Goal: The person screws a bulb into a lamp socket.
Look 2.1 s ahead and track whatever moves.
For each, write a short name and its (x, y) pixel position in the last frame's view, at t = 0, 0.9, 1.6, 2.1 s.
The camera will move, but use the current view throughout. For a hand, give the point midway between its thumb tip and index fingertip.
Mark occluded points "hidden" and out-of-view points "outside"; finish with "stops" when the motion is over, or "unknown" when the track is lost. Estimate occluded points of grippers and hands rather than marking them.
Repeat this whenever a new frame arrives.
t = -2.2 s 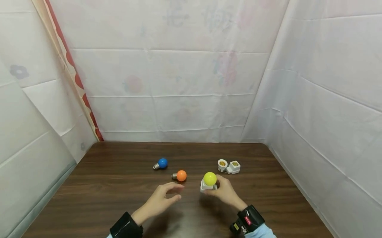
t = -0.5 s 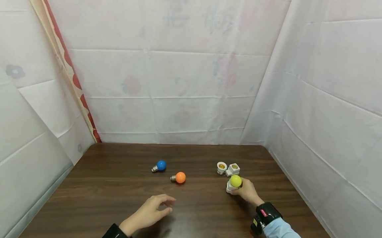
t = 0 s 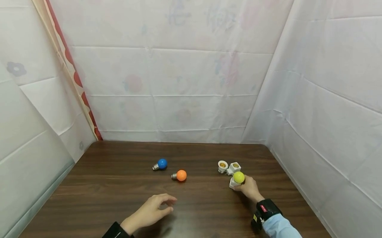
right hand: (232, 186) (232, 184) (232, 181) (237, 174)

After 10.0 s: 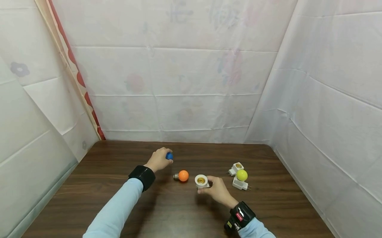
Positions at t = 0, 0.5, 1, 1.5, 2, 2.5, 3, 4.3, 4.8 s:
round white lamp socket: (202, 182) (200, 181) (197, 181) (196, 182) (197, 184) (195, 185) (195, 186) stops
blue light bulb: (169, 156) (181, 154) (194, 166) (195, 171) (196, 174) (194, 174) (194, 175) (194, 178) (193, 178)
left hand: (168, 157) (180, 154) (193, 165) (194, 170) (194, 173) (192, 174) (191, 169) (193, 178) (193, 179)
right hand: (193, 188) (192, 187) (188, 186) (186, 186) (187, 187) (186, 188) (186, 189) stops

